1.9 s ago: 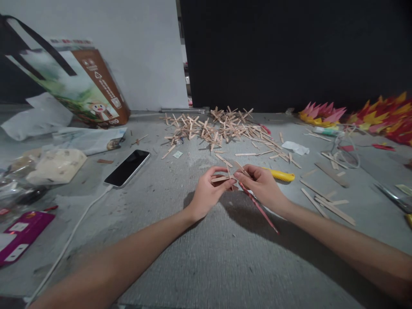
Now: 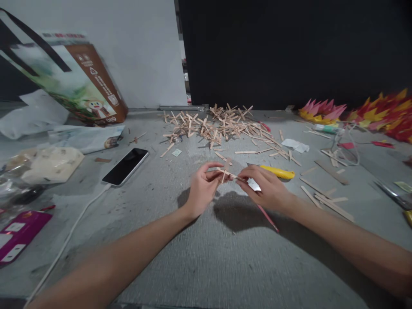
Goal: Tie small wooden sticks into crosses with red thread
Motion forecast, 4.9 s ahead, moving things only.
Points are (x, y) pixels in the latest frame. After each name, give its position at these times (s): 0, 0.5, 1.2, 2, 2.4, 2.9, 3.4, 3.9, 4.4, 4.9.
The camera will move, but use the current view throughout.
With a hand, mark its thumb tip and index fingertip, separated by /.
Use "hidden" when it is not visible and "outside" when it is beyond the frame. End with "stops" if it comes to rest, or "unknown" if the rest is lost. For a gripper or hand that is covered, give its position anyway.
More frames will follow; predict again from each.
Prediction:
left hand: (230, 173)/(222, 167) (229, 175)/(225, 170) (230, 178)/(228, 170) (231, 179)/(231, 169) (231, 178)/(229, 169) (221, 168)/(218, 162) (222, 170)/(220, 165) (222, 171)/(221, 165) (228, 178)/(228, 171) (227, 177)/(227, 176)
right hand: (240, 184)/(237, 180) (241, 183)/(236, 179) (244, 183)/(237, 180) (245, 181)/(238, 177) (244, 181)/(238, 178) (245, 171)/(243, 170) (245, 170)/(245, 172) (242, 172)/(243, 175) (237, 178)/(236, 180) (237, 178)/(238, 183)

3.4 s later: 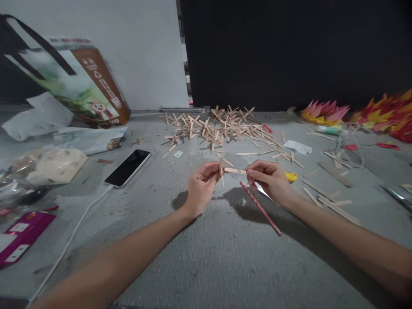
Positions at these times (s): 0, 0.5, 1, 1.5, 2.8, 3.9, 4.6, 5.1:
wooden stick cross: (221, 171) (223, 172) (229, 179) (231, 179) (236, 177) stops
single flat wooden stick: (236, 171) (235, 173) (229, 178) (228, 178) (240, 175) (243, 175) (243, 170) hidden
left hand: (223, 172)/(221, 166) (224, 173)/(222, 167) (229, 180)/(230, 173) (228, 179)/(229, 178) (234, 180)/(234, 182) (236, 178)/(235, 190) (232, 176)/(230, 189) (236, 180)/(233, 193)
right hand: (247, 172)/(247, 174) (244, 174)/(245, 176) (239, 180)/(238, 182) (239, 180)/(240, 185) (239, 186)/(238, 189) (240, 181)/(236, 181) (238, 177)/(238, 172) (239, 182)/(238, 183)

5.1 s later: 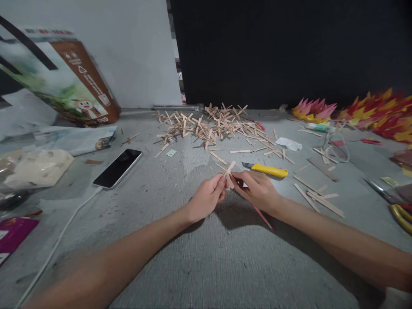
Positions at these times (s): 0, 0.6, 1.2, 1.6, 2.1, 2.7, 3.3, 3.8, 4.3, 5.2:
wooden stick cross: (228, 173) (229, 177) (223, 168) (223, 168) (222, 171) (218, 165) (213, 162) (219, 166) (225, 171) (223, 172)
left hand: (228, 178)/(226, 191) (228, 179)/(225, 193) (222, 175)/(221, 185) (222, 173)/(224, 179) (220, 172)/(219, 186) (216, 170)/(219, 180) (211, 166)/(213, 161) (218, 172)/(221, 164) (222, 178)/(230, 169) (226, 179)/(224, 164)
right hand: (232, 179)/(231, 181) (243, 161)/(247, 167) (226, 180)/(229, 183) (228, 177)/(235, 183) (227, 179)/(240, 185) (230, 176)/(239, 185) (231, 177)/(244, 185) (231, 178)/(245, 184) (232, 180)/(243, 185) (229, 178)/(235, 184)

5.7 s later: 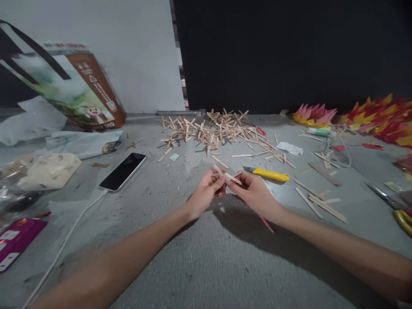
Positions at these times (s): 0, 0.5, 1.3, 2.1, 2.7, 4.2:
wooden stick cross: (221, 174) (220, 176) (222, 180) (222, 180) (226, 185) (226, 180)
left hand: (227, 177)/(225, 174) (225, 176)/(221, 181) (226, 181)/(223, 185) (227, 181)/(223, 184) (232, 184)/(226, 188) (234, 188)/(230, 169)
right hand: (226, 182)/(234, 190) (237, 169)/(240, 182) (236, 174)/(239, 189) (238, 180)/(234, 178) (232, 189)/(230, 189) (234, 183)/(231, 181)

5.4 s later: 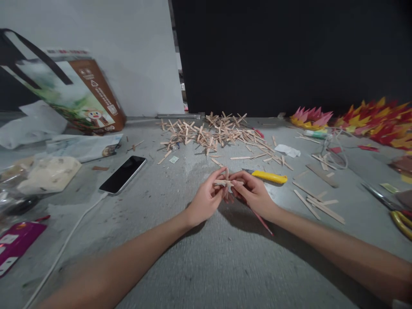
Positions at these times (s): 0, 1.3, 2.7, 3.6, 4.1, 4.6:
left hand: (231, 187)/(228, 169) (230, 186)/(222, 173) (232, 190)/(226, 168) (225, 183)/(232, 174) (225, 179)/(233, 177) (227, 178)/(231, 180)
right hand: (233, 183)/(229, 182) (238, 181)/(239, 184) (238, 185)/(234, 189) (234, 185)/(227, 179) (232, 186)/(225, 181) (230, 185)/(223, 182)

